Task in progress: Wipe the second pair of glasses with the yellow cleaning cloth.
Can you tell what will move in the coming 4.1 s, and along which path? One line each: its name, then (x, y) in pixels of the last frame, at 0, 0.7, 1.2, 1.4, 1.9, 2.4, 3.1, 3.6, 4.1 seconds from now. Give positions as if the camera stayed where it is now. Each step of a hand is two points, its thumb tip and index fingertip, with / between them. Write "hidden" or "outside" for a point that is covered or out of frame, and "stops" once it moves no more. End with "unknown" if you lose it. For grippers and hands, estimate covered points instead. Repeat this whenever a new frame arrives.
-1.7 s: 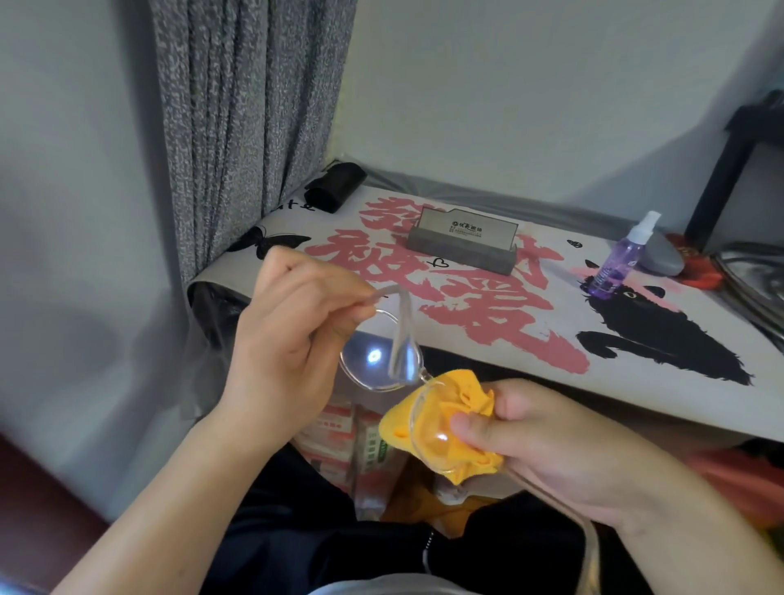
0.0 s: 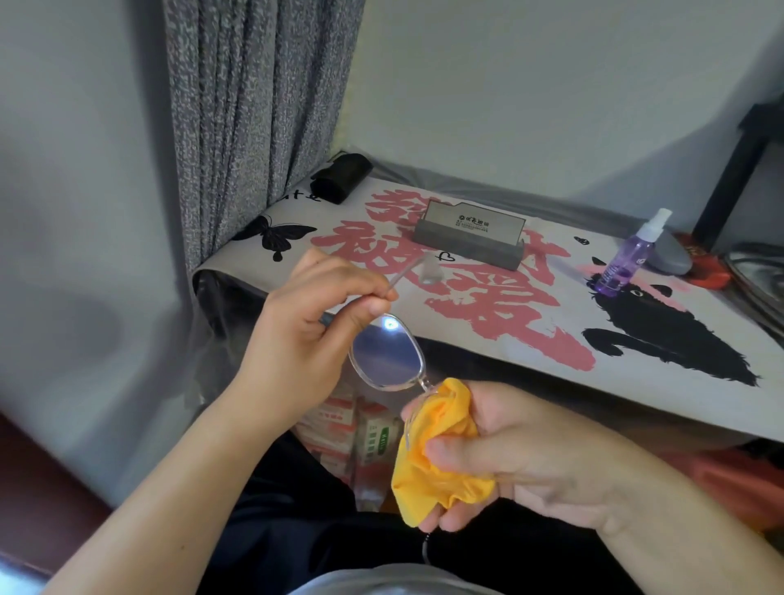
clear-framed glasses: (426, 386) (429, 392) (436, 373) (426, 354) (440, 383) (432, 414) (429, 390) (433, 395) (450, 404)
yellow cleaning cloth: (439, 454) (433, 439) (460, 412) (473, 397) (459, 396) (432, 426) (438, 444) (450, 412) (467, 458)
left hand: (379, 297)/(390, 297) (393, 305)/(401, 307) (386, 297)/(396, 301) (371, 279)/(379, 285) (392, 304)/(404, 307) (401, 315)/(414, 320) (390, 308)/(403, 308) (388, 304)/(400, 295) (404, 316)/(418, 314)
right hand: (466, 434)/(448, 428) (413, 469)/(399, 387) (447, 394)/(437, 359) (470, 395)/(457, 349) (446, 420)/(420, 358) (423, 467)/(384, 401) (435, 478)/(397, 432) (437, 410)/(416, 360) (460, 486)/(423, 406)

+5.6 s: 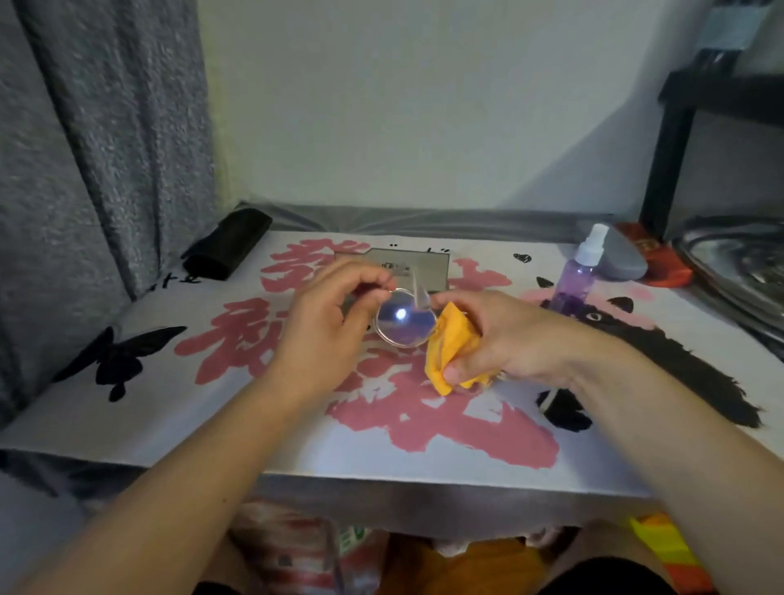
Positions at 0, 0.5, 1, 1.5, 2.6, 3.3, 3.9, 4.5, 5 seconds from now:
clear-framed glasses: (437, 329) (422, 316) (419, 310) (425, 335) (428, 321) (418, 321) (416, 325) (404, 309) (415, 324)
yellow cleaning cloth: (453, 351) (459, 342) (467, 345) (461, 370) (498, 297) (460, 343) (463, 375) (468, 377) (449, 389)
left hand: (376, 289)/(391, 284) (365, 282)/(378, 275) (348, 273)/(361, 272) (351, 280)/(369, 278) (344, 287)/(362, 283) (345, 283)/(357, 282) (351, 286)/(363, 279) (340, 270)/(348, 262) (351, 280)/(358, 274)
right hand: (442, 379)/(418, 315) (456, 360)/(426, 329) (447, 349)/(439, 350) (467, 409)/(422, 359) (485, 267)/(505, 282) (458, 265)/(441, 331) (437, 345)/(438, 356) (408, 327)/(438, 359) (436, 403)/(414, 381)

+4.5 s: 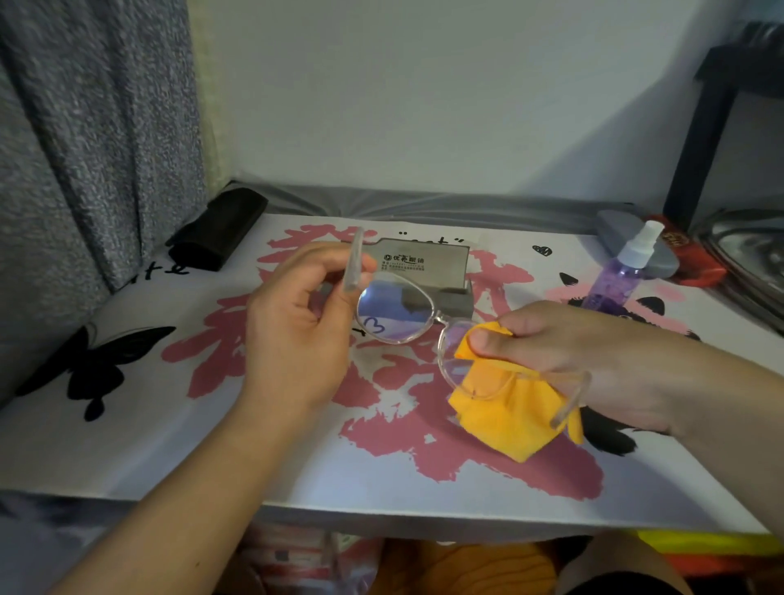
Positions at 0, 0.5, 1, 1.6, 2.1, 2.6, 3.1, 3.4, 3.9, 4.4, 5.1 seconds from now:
clear-framed glasses: (439, 320) (448, 337) (452, 359) (443, 377) (442, 352) (449, 355) (468, 353) (433, 311) (448, 371) stops
yellow cleaning cloth: (510, 399) (486, 411) (480, 416) (463, 418) (471, 400) (462, 409) (504, 362) (597, 274) (586, 284) (437, 320) (492, 310)
left hand: (359, 270)/(372, 262) (371, 281)/(382, 276) (392, 287)/(407, 291) (398, 293)/(414, 293) (388, 286)/(400, 286) (380, 289)/(397, 283) (382, 294)/(395, 297) (362, 318)/(368, 322) (348, 289)/(381, 248) (474, 237)/(493, 250) (415, 257)/(401, 217)
right hand: (444, 343)/(467, 371) (472, 428)/(444, 400) (441, 375)/(451, 385) (439, 392)/(400, 320) (410, 352)/(397, 318) (440, 371)/(407, 324) (512, 290)/(495, 283) (636, 194)/(612, 187) (622, 183)/(596, 171) (542, 308)/(489, 235) (582, 219)/(620, 131)

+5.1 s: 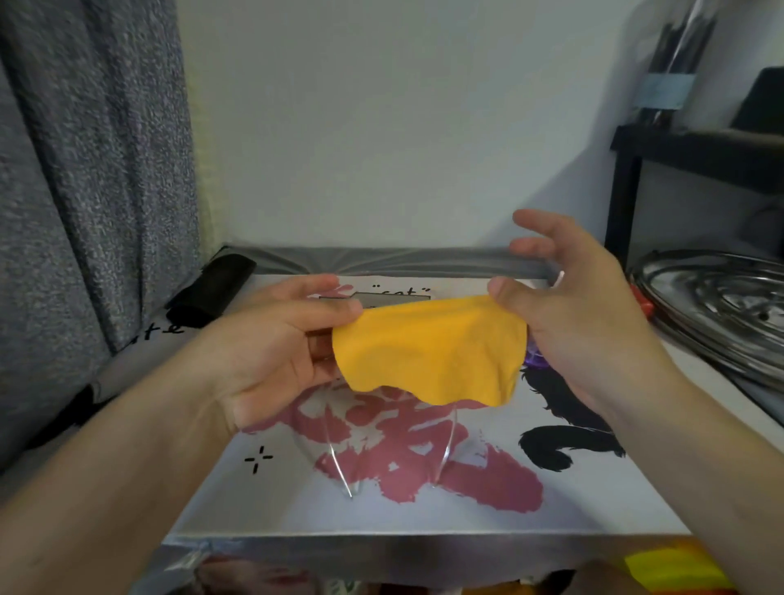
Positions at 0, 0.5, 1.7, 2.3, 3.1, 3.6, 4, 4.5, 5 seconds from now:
yellow cleaning cloth: (431, 350) (417, 330) (403, 348) (406, 333) (390, 333) (395, 328) (387, 312) (363, 276) (357, 315)
left hand: (365, 311)/(357, 279) (352, 296)/(349, 235) (352, 303)/(360, 287) (350, 304)/(354, 298) (357, 308)/(361, 301) (320, 317)/(340, 297) (314, 299)/(340, 301) (323, 275)/(324, 257) (312, 322)/(322, 315)
right hand: (492, 276)/(511, 211) (484, 293)/(473, 250) (463, 298)/(450, 289) (479, 294)/(477, 303) (456, 343)/(445, 292) (481, 313)/(463, 298) (471, 305)/(448, 305) (408, 283)/(405, 245) (405, 326)/(395, 322)

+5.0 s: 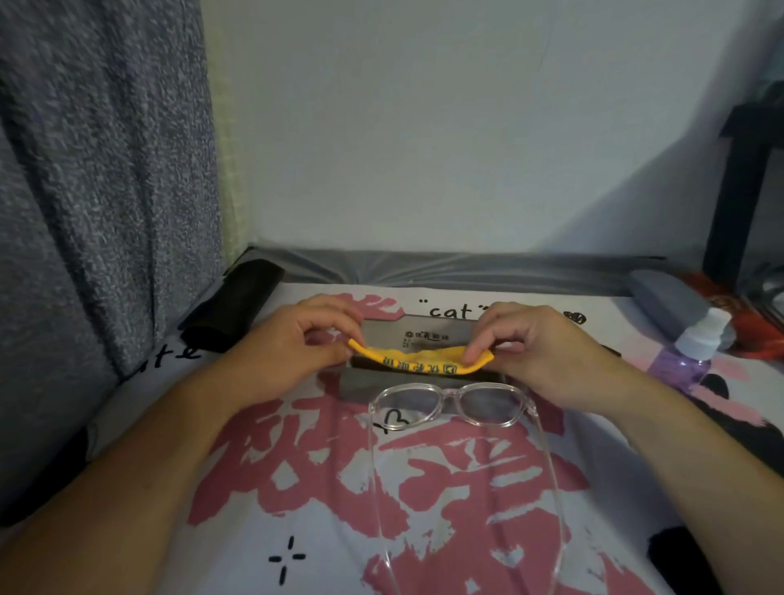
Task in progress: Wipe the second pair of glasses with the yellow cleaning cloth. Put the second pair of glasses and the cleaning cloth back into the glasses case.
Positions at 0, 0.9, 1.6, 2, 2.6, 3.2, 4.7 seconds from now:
clear-framed glasses: (450, 404) (450, 404) (451, 408) (436, 398) (431, 343) (430, 329) (483, 275)
yellow cleaning cloth: (419, 361) (431, 380) (433, 385) (433, 385) (433, 385) (433, 385) (444, 386)
gray flip-lid glasses case: (416, 362) (416, 362) (416, 362) (416, 362) (416, 362) (416, 362) (444, 377)
left hand: (353, 354)/(367, 348) (374, 363)/(393, 371) (376, 443)/(400, 425) (379, 380)/(381, 378) (366, 309)/(375, 294) (358, 312)/(370, 269) (400, 405)/(437, 379)
right hand: (470, 365)/(461, 362) (513, 370)/(478, 394) (525, 401)/(513, 416) (532, 391)/(514, 391) (472, 327)/(451, 324) (497, 306)/(495, 319) (482, 305)/(493, 272)

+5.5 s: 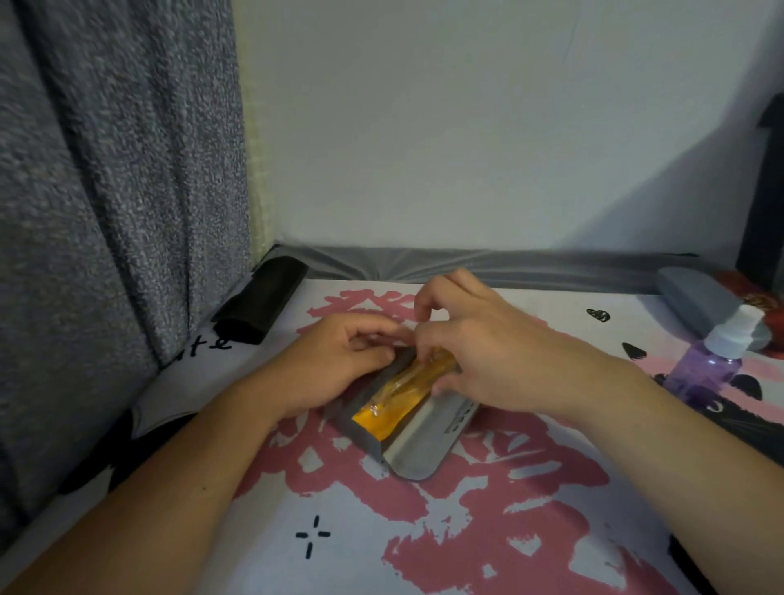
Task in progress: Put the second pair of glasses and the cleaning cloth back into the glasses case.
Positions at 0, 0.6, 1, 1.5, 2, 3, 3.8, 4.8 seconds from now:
clear-framed glasses: (414, 380) (407, 402) (409, 403) (419, 392) (468, 399) hidden hidden hidden
yellow cleaning cloth: (402, 396) (402, 396) (402, 396) (402, 396) (455, 412) hidden hidden hidden
gray flip-lid glasses case: (410, 411) (406, 418) (406, 418) (424, 402) (464, 409) (317, 300) (308, 308) (308, 308)
left hand: (391, 352)/(417, 339) (393, 358)/(414, 346) (392, 362)/(412, 343) (431, 351)/(436, 314) (426, 350)/(416, 297) (237, 310)/(255, 281) (411, 364)/(438, 343) (436, 351)/(454, 351)
right hand: (422, 398)/(414, 361) (414, 382)/(414, 378) (418, 392)/(410, 389) (507, 311)/(510, 328) (494, 325)/(480, 343) (287, 341)/(307, 295) (597, 441)/(615, 450) (669, 290)/(694, 269)

